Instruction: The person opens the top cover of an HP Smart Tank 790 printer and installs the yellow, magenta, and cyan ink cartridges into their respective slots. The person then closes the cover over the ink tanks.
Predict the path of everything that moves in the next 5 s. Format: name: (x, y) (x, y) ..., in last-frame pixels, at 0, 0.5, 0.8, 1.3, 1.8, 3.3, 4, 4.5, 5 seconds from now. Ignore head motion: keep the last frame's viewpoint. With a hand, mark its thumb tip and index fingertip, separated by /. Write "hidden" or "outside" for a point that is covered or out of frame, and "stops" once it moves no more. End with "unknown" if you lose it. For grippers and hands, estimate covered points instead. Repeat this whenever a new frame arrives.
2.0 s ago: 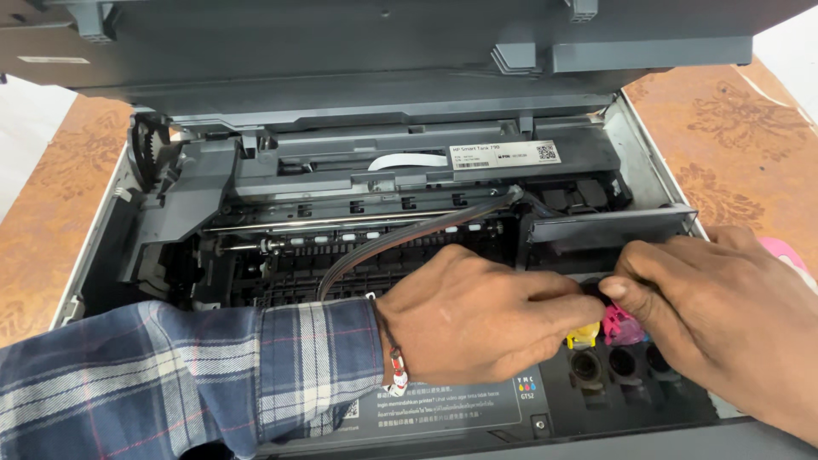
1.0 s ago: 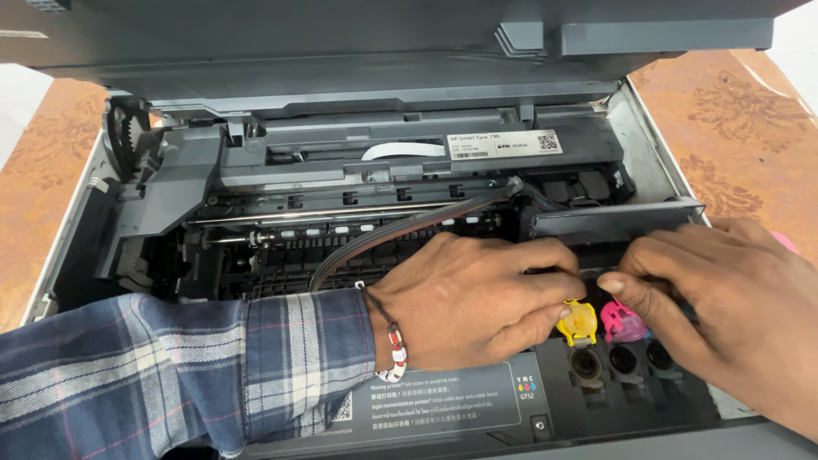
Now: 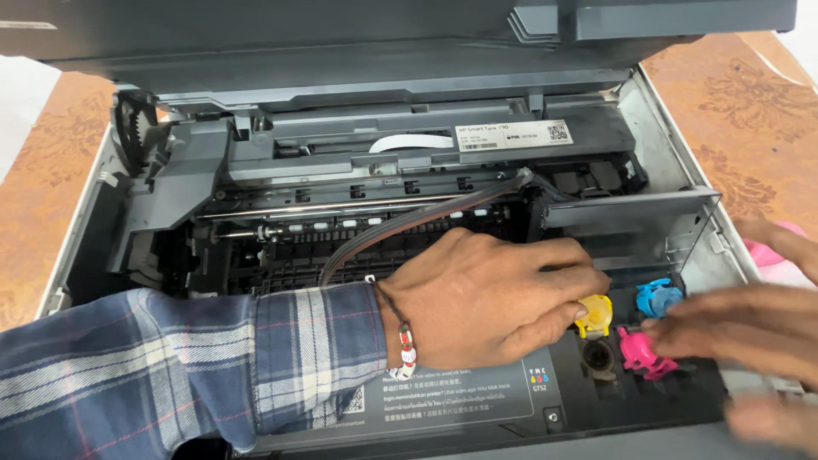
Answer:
yellow ink tank cap: (594, 314) (591, 316) (591, 315) (595, 316) (594, 317) (598, 315) (598, 310) (597, 301) (613, 319)
cyan ink tank cap: (658, 299) (658, 299) (658, 299) (658, 299) (658, 299) (682, 335) (687, 340) (682, 339) (686, 332)
left hand: (563, 314)/(593, 286) (566, 314)/(591, 287) (569, 314)/(590, 287) (567, 314)/(595, 285) (566, 312)/(587, 289) (570, 310)/(593, 286) (558, 313)/(594, 284) (559, 316)/(589, 279) (580, 335)/(635, 312)
right hand: (710, 390)/(666, 349) (706, 426)/(659, 382) (721, 429)/(674, 386) (711, 441)/(674, 396) (717, 450)/(670, 404) outside/(675, 313) (716, 413)/(690, 369) (693, 420)/(679, 376) (737, 342)/(722, 261)

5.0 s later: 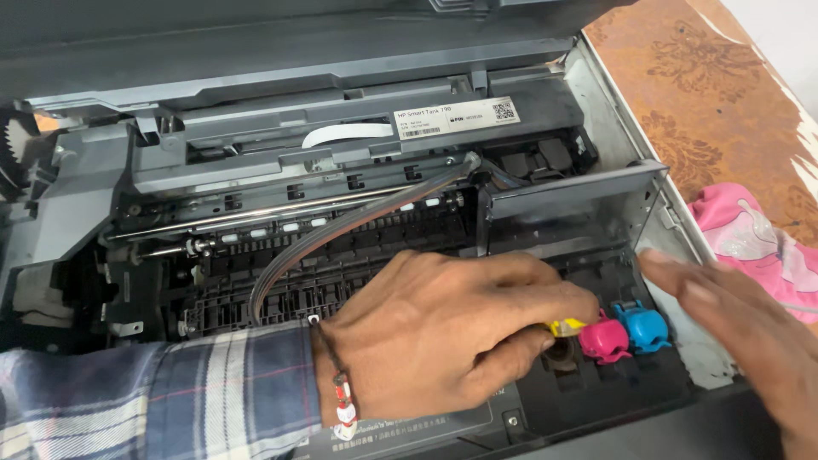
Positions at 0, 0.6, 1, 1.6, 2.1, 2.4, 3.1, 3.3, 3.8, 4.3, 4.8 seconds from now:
yellow ink tank cap: (567, 327) (561, 329) (569, 309) (544, 303) (573, 346) (567, 322) (568, 334) (563, 315) (559, 309) (557, 306) (564, 328)
left hand: (535, 347)/(590, 318) (537, 389)/(594, 370) (535, 335)/(536, 305) (538, 327)/(503, 291) (538, 342)/(523, 328) (531, 344)/(512, 328) (523, 329)/(526, 297) (516, 332)/(526, 296) (514, 330)/(520, 299) (518, 330)/(517, 309) (502, 329)/(510, 306)
right hand: (694, 340)/(675, 254) (665, 376)/(574, 278) (652, 389)/(579, 248) (614, 384)/(562, 267) (623, 362)/(606, 321) (613, 378)/(577, 289) (618, 340)/(589, 280) (621, 336)/(587, 274) (611, 357)/(580, 271) (624, 338)/(608, 248) (617, 305)/(603, 254)

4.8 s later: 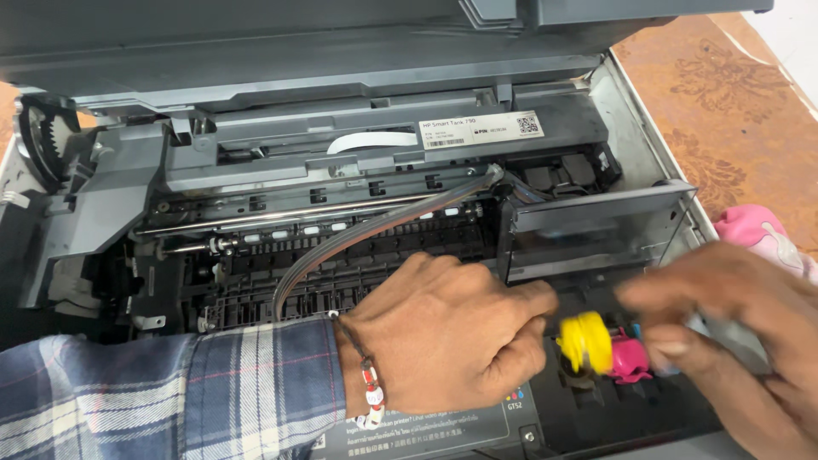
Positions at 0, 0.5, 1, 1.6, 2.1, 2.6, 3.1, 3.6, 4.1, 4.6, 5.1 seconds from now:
yellow ink tank cap: (584, 342) (577, 319) (580, 332) (581, 328) (581, 330) (580, 324) (576, 320) (579, 324) (572, 324) (574, 324) (567, 320)
left hand: (521, 340)/(529, 318) (514, 340)/(512, 332) (513, 339)/(549, 312) (514, 340)/(548, 317) (514, 340)/(553, 315) (515, 341)/(541, 322) (510, 343)/(522, 326) (513, 345)/(549, 311) (528, 339)/(567, 294) (536, 339)/(580, 308) (541, 337)/(563, 297)
right hand: (638, 322)/(624, 270) (647, 334)/(621, 288) (643, 347)/(613, 279) (643, 328)/(627, 239) (661, 332)/(645, 247) (667, 323)/(638, 252) (674, 314)/(642, 246) (660, 339)/(634, 295) (670, 294)/(638, 263) (593, 207)/(574, 183) (600, 193)/(576, 173)

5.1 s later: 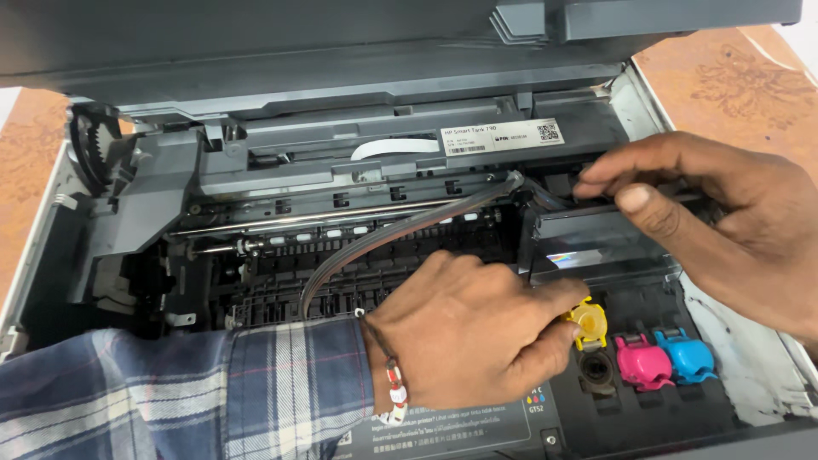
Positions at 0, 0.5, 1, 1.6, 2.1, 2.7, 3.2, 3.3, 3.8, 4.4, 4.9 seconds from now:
yellow ink tank cap: (587, 323) (584, 320) (583, 321) (607, 360) (607, 344) (610, 365) (602, 374) (605, 372) (594, 328) (601, 336) (609, 354)
left hand: (560, 339)/(583, 301) (549, 335)/(571, 296) (543, 337)/(575, 284) (547, 392)/(628, 391) (553, 354)/(645, 306) (542, 338)/(671, 311) (540, 356)/(648, 298) (560, 348)/(678, 280) (554, 337)/(655, 248) (559, 324)/(676, 279) (567, 415)/(650, 401)
right hand: (619, 201)/(595, 182) (614, 208)/(590, 189) (607, 226)/(588, 192) (606, 225)/(589, 193) (607, 229)/(592, 196) (608, 229)/(591, 197) (607, 232)/(589, 196) (599, 233)/(582, 197) (609, 225)/(594, 194) (609, 228)/(592, 194) (598, 235)/(587, 194)

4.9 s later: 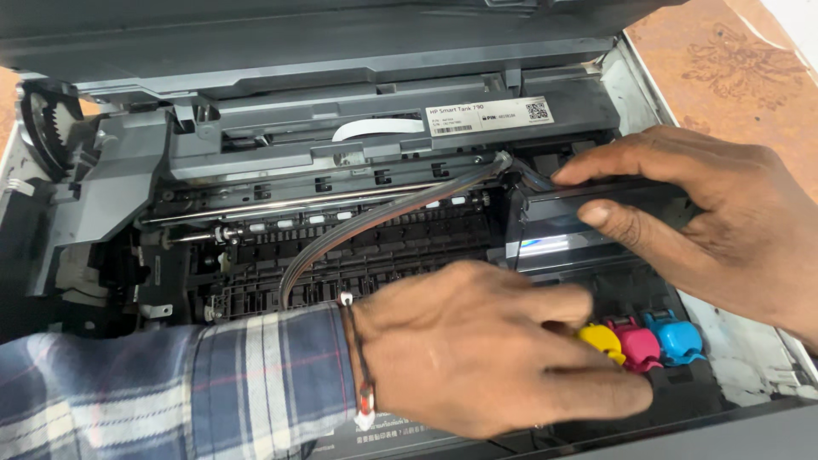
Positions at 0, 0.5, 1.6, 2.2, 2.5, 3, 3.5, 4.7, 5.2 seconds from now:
yellow ink tank cap: (599, 342) (588, 309) (601, 332) (616, 336) (620, 334) (599, 310) (610, 341) (613, 343) (604, 347)
left hand: (555, 406)/(642, 391) (557, 360)/(599, 324) (578, 394)/(655, 379) (583, 405)/(621, 378) (579, 375)/(636, 354) (562, 345)/(629, 313) (558, 357)/(659, 372) (546, 402)/(622, 364) (556, 373)/(640, 332)
right hand: (589, 218)/(577, 175) (588, 220)/(576, 178) (590, 215)/(573, 170) (583, 217)/(568, 179) (583, 216)/(565, 179) (585, 217)/(564, 179) (582, 221)/(564, 181) (582, 219)/(564, 164) (578, 224)/(561, 176)

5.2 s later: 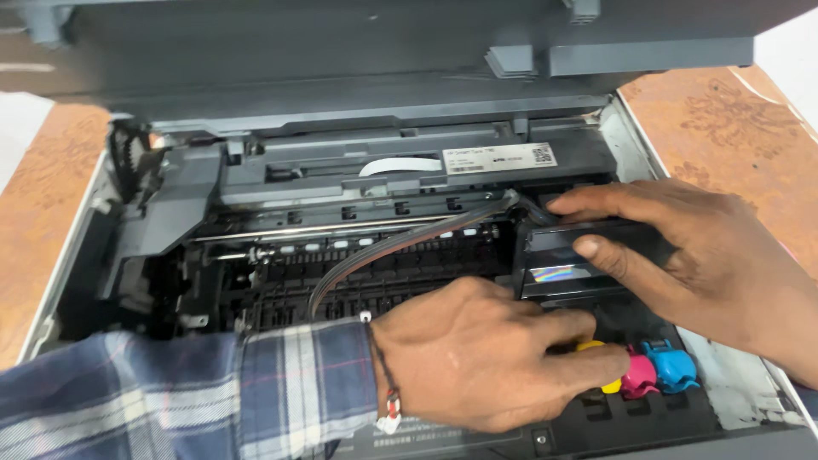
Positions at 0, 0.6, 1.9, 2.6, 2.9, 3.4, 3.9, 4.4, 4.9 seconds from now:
left hand: (557, 388)/(632, 352) (545, 372)/(575, 349) (556, 389)/(609, 356) (528, 392)/(602, 384) (549, 365)/(596, 318) (543, 366)/(608, 325) (550, 360)/(587, 335) (544, 369)/(586, 337) (543, 367)/(585, 329)

